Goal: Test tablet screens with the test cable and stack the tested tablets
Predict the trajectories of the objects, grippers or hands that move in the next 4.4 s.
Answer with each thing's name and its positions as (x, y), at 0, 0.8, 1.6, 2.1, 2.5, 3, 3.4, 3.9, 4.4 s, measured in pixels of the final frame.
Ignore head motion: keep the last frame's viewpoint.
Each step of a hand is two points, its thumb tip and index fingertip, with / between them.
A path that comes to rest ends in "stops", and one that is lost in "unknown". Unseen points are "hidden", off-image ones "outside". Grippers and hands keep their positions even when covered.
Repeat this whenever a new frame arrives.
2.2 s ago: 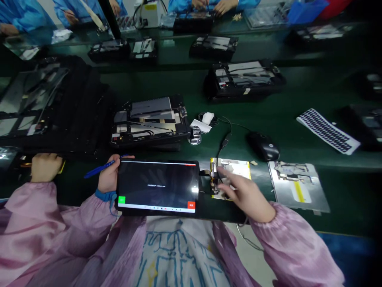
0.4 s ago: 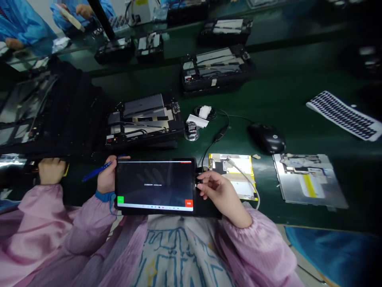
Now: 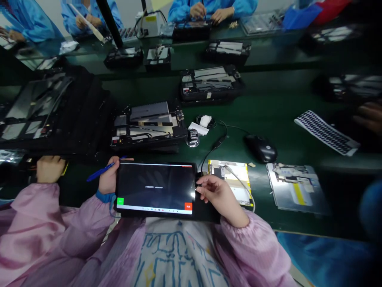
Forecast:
black tablet screen assembly: (155, 189) (156, 190) (155, 197) (153, 201) (154, 201) (152, 197) (154, 195) stops
left hand: (120, 161)/(117, 162) (121, 163)/(117, 165) (119, 166)/(117, 169) (116, 171)/(116, 173) (117, 170)/(115, 172) (121, 167)/(117, 170) (122, 166)/(118, 169) (120, 166)/(116, 169) (116, 166)/(114, 170)
right hand: (195, 188)/(198, 184) (198, 192)/(194, 189) (202, 194)/(204, 193) unknown

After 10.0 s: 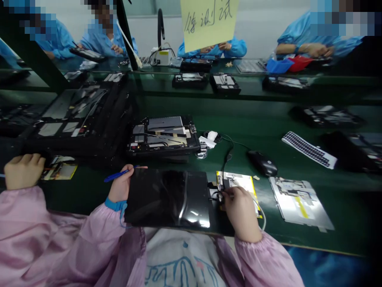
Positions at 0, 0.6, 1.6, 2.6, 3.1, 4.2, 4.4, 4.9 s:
black tablet screen assembly: (168, 199) (168, 198) (169, 204) (170, 193) (173, 195) (173, 195) (172, 199) (200, 160)
blue pen: (117, 175) (118, 176) hidden (156, 219) (183, 214) (173, 223) (126, 201) (84, 189)
right hand: (226, 192)/(224, 195) (226, 192)/(224, 193) (220, 202)/(228, 211) (188, 216)/(182, 215) (204, 152)/(202, 155) (197, 206)/(197, 206) (199, 198)/(206, 184) (244, 159)/(249, 146)

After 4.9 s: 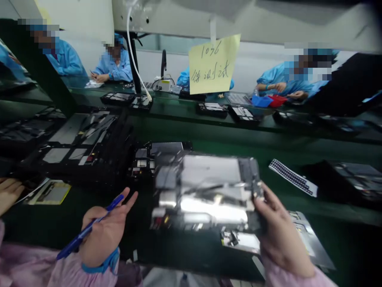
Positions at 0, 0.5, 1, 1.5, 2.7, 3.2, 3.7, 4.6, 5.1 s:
black tablet screen assembly: (207, 193) (194, 133) (181, 136) stops
black tablet screen assembly: (160, 155) (160, 155) (166, 160) (168, 237) (170, 238) (169, 215) (178, 236) (188, 240) (188, 240)
blue pen: (91, 226) (120, 203) (117, 218) (111, 242) (121, 229) (104, 286) (171, 251) (232, 218) (222, 214)
left hand: (101, 220)/(109, 213) (132, 192)/(139, 192) (128, 202)/(136, 200) (126, 226)/(125, 222) (137, 220)/(130, 222) (126, 241)/(105, 268) unknown
right hand: (249, 194)/(251, 179) (213, 126)/(213, 128) (185, 142)/(186, 142) (198, 212)/(200, 203) (216, 242)/(204, 253) (221, 233)/(197, 230) (221, 230)/(209, 226) (238, 221)/(235, 212) (235, 223)/(229, 216)

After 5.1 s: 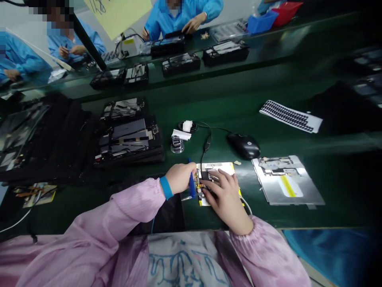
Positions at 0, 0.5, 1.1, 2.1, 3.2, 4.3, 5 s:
black tablet screen assembly: (160, 212) (160, 212) (160, 212) (160, 212) (160, 212) (154, 210) (148, 212)
blue pen: (192, 182) (194, 184) (196, 181) (192, 190) (170, 190) (94, 203) (98, 207)
left hand: (194, 178)/(192, 178) (195, 179)/(195, 180) (203, 179)/(199, 178) (199, 187)/(193, 187) (183, 184)/(173, 184) (104, 192)/(102, 197) (106, 195)/(103, 200)
right hand: (205, 188)/(200, 183) (205, 188)/(200, 182) (214, 188)/(204, 176) (212, 190)/(207, 187) (210, 189)/(204, 184) (154, 212)/(156, 194) (134, 239)/(134, 219)

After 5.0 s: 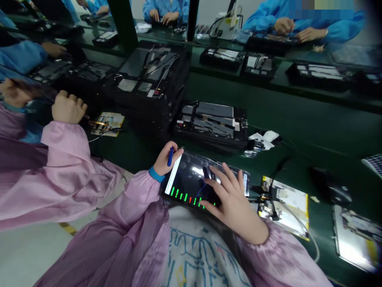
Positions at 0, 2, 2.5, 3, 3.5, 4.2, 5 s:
clear protective film: hidden (210, 185) (211, 184) (230, 183) (296, 162) (269, 154) (228, 176)
right hand: (201, 200)/(202, 184) (367, 213)/(325, 205) outside/(184, 242) (281, 245)/(259, 197) (375, 136)/(328, 129) (348, 123)/(295, 116) (275, 167)/(244, 142)

